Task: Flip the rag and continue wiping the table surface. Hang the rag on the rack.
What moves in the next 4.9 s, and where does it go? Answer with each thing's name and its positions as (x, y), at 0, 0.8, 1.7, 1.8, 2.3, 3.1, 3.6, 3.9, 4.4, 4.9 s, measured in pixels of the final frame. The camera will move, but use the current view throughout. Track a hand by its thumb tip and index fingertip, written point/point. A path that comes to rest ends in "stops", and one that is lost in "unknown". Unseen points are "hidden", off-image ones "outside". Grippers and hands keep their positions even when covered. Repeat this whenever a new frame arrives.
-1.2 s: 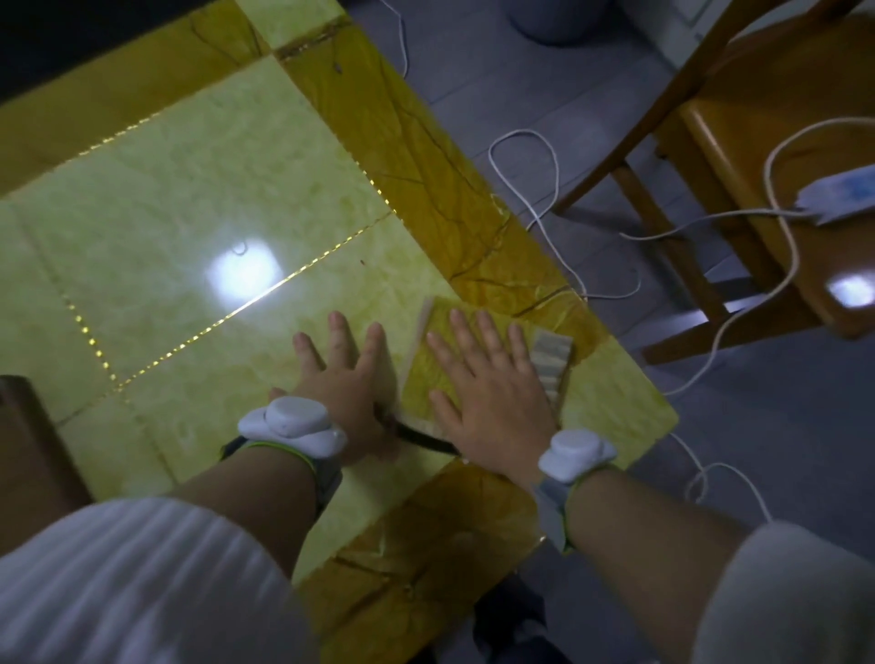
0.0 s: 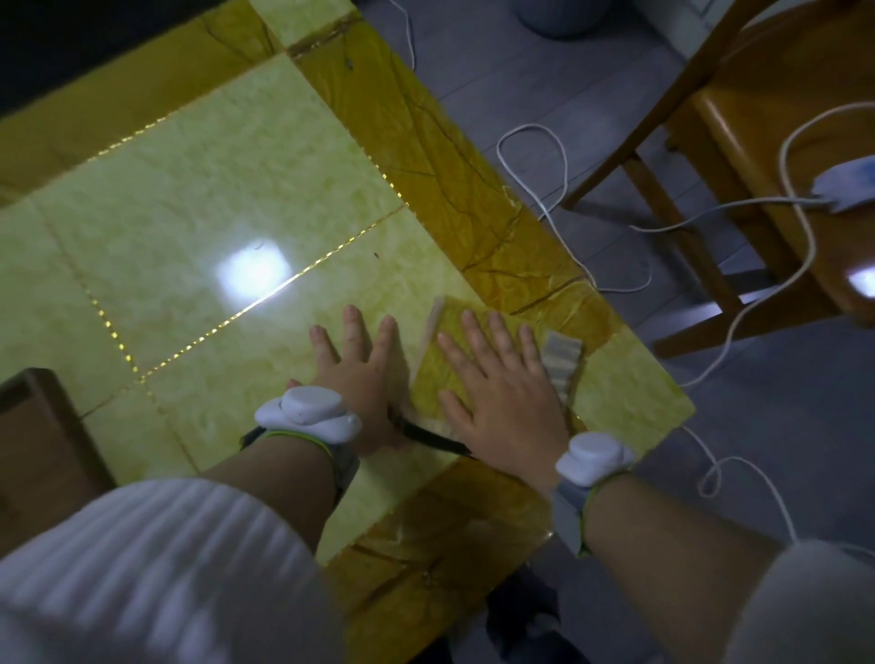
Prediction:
yellow rag with grey trim: (492, 376) (548, 386) (524, 429) (528, 428) (443, 424) (445, 431) (334, 489) hidden hidden hidden
left hand: (403, 427)/(389, 314) (439, 477)/(410, 362) (419, 507)/(366, 388) (405, 518)/(356, 394) (379, 535)/(321, 413) (386, 438)/(382, 458) (191, 640)/(222, 587) unknown
right hand: (445, 389)/(448, 333) (505, 394)/(507, 336) (481, 439)/(484, 379) (485, 440)/(483, 379) (397, 443)/(394, 381) (487, 380)/(484, 360) (435, 389)/(458, 371) unknown

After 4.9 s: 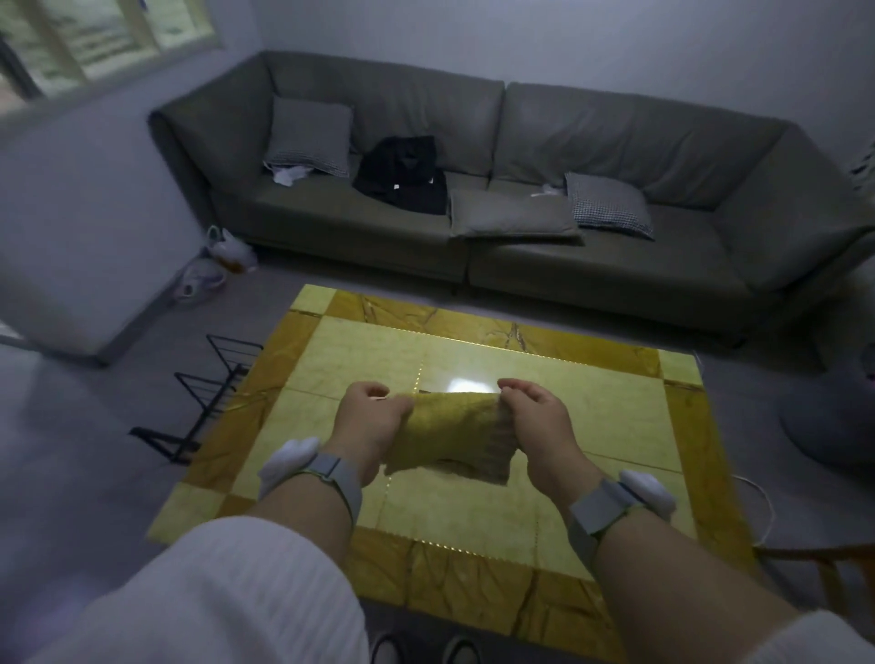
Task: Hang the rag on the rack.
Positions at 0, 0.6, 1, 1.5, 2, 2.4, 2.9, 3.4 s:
yellow rag with grey trim: (451, 433) (288, 415) (215, 378) (154, 350) (149, 344) (172, 354) (195, 377) (200, 377)
left hand: (409, 396)/(396, 389) (250, 368)/(254, 365) (176, 338)/(175, 334) (112, 321)/(118, 317) (117, 325)/(129, 322) (144, 339)/(153, 335) (172, 364)/(182, 362) (177, 378)/(182, 364)
right hand: (509, 388)/(496, 381) (349, 382)/(342, 368) (271, 357)/(271, 340) (202, 314)/(199, 303) (187, 344)/(183, 331) (202, 360)/(199, 345) (212, 382)/(222, 373) (213, 384)/(223, 377)

